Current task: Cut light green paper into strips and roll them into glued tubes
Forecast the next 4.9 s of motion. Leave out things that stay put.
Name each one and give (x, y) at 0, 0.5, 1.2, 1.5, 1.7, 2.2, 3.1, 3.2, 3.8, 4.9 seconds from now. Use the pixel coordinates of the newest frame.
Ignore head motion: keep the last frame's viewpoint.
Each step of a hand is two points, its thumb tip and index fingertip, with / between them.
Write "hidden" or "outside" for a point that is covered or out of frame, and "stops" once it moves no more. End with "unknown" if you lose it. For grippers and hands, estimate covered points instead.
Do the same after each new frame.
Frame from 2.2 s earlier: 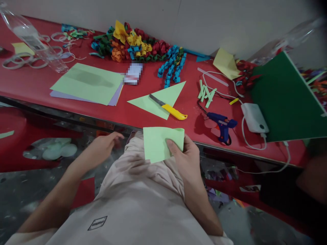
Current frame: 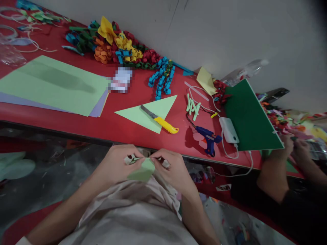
small folded light green paper: (144, 169) (137, 131) (146, 123) (153, 124) (153, 127) (151, 125) (150, 123) (150, 123) (153, 122) (158, 153)
yellow utility knife: (160, 120) (161, 121) (179, 139) (171, 141) (167, 138) (165, 136) (165, 131) (163, 129) (155, 119) (179, 123)
left hand: (143, 158)/(141, 161) (130, 127)/(129, 131) (132, 136)/(142, 131) (136, 135)/(145, 134) (142, 141)/(147, 131) (141, 136)/(152, 127) stops
right hand: (153, 158)/(150, 160) (168, 129)/(167, 127) (185, 144)/(185, 134) (180, 145)/(177, 135) (175, 142)/(172, 134) (172, 140)/(170, 132) (169, 134)/(168, 127) (168, 132)/(166, 126) (160, 123)/(159, 117) (160, 133)/(161, 139)

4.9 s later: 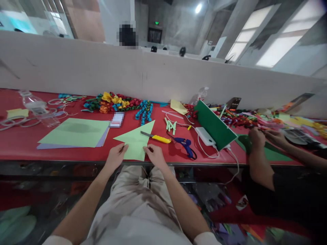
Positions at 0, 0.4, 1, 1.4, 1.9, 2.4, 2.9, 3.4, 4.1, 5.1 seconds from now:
small folded light green paper: (134, 151) (135, 148) (126, 148) (123, 141) stops
larger folded light green paper sheet: (139, 135) (139, 135) (139, 135) (143, 133) (146, 134) (146, 149) (143, 161) (146, 157) (144, 159) (142, 165)
yellow utility knife: (156, 137) (156, 137) (154, 137) (162, 138) (165, 140) stops
right hand: (144, 147)/(147, 152) (147, 145)/(149, 148) (157, 141)/(155, 134) (165, 142)/(165, 137) (154, 137)/(153, 133) (155, 146)/(155, 151) (162, 151)/(159, 152) (159, 161)/(157, 154) (161, 156)/(162, 146) (164, 157)/(160, 153)

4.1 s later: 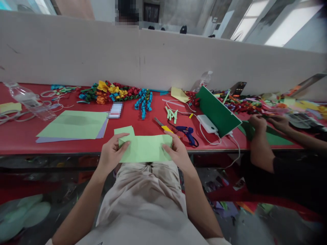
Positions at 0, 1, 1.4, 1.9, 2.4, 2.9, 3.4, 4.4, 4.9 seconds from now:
larger folded light green paper sheet: (146, 148) (143, 154) (142, 146) (140, 135) (141, 134) (141, 135) (143, 134) (152, 129) (149, 123)
left hand: (130, 143)/(128, 135) (125, 144)/(126, 140) (124, 140)/(125, 139) (127, 146)/(130, 144) (139, 137)/(143, 133) (134, 135)/(136, 130) (132, 131)/(128, 129) (140, 139)/(141, 125) (143, 129)/(137, 120)
right hand: (164, 144)/(163, 134) (166, 145)/(162, 141) (165, 140)/(162, 139) (161, 146)/(158, 146) (148, 139)/(145, 135) (154, 138)/(153, 130) (160, 138)/(161, 131) (157, 130)/(153, 130) (159, 130)/(159, 122)

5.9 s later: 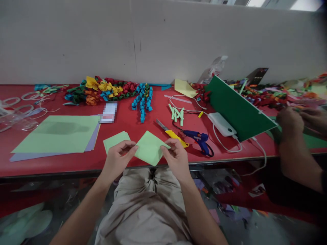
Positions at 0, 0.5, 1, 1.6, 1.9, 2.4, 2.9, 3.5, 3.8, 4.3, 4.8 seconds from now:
larger folded light green paper sheet: (150, 148) (151, 162) (148, 163) (144, 164) (147, 163) (150, 192) (148, 153) (136, 157) (136, 154) (134, 152) (134, 151)
yellow utility knife: (172, 134) (172, 134) (172, 134) (172, 134) (172, 134) (172, 134) (172, 134) (167, 136) (169, 153) (163, 151) (164, 149)
left hand: (137, 147)/(136, 146) (141, 152)/(139, 153) (137, 151)/(135, 153) (131, 149)/(132, 153) (135, 149)/(135, 152) (144, 176)/(143, 177) (135, 175)/(136, 160) (131, 156)/(131, 156) (131, 154)/(131, 154) (148, 155)/(149, 144) (145, 158)/(148, 144)
right hand: (162, 147)/(164, 145) (158, 149)/(157, 152) (159, 152)/(157, 155) (157, 154)/(158, 159) (159, 153)/(160, 158) (152, 170)/(158, 180) (159, 139)/(159, 149) (176, 148)/(174, 140) (183, 158)/(175, 152) (167, 156)/(166, 149) (165, 154)/(164, 148)

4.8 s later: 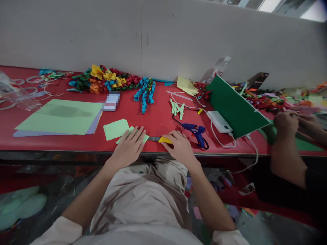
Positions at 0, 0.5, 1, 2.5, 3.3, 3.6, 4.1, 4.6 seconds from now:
yellow utility knife: (162, 140) (158, 137) (158, 136) (159, 139) (156, 126) (156, 126) (159, 126) (159, 126)
left hand: (143, 144)/(147, 132) (143, 144)/(146, 132) (142, 144)/(146, 133) (142, 142)/(144, 129) (142, 143)/(144, 130) (136, 152)/(140, 142) (131, 151)/(137, 145) (120, 143)/(128, 138)
right hand: (163, 142)/(161, 137) (159, 139)/(158, 134) (159, 138)/(158, 133) (159, 141)/(159, 136) (156, 128)/(158, 124) (156, 131)/(155, 126) (144, 148)/(142, 146) (150, 140)/(147, 143)

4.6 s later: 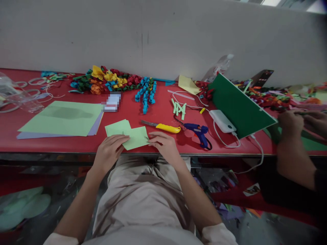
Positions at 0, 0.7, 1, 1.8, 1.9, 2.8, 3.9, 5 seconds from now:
larger folded light green paper sheet: (136, 137) (141, 134) (139, 136) (143, 136) (143, 136) stops
yellow utility knife: (161, 127) (161, 127) (162, 126) (167, 143) (164, 142) (165, 140) (158, 137) (158, 132)
left hand: (122, 144)/(130, 139) (130, 135)/(129, 137) (124, 138)/(124, 138) (132, 136)/(139, 135) (132, 138)/(139, 137) (146, 141)/(149, 130) (142, 142)/(144, 130) (142, 143)/(146, 131)
right hand: (152, 141)/(149, 143) (154, 137)/(156, 138) (166, 131)/(164, 124) (177, 147)/(171, 141) (174, 146)/(168, 140) (166, 144)/(166, 139) (160, 140)/(161, 136) (158, 135)/(159, 131)

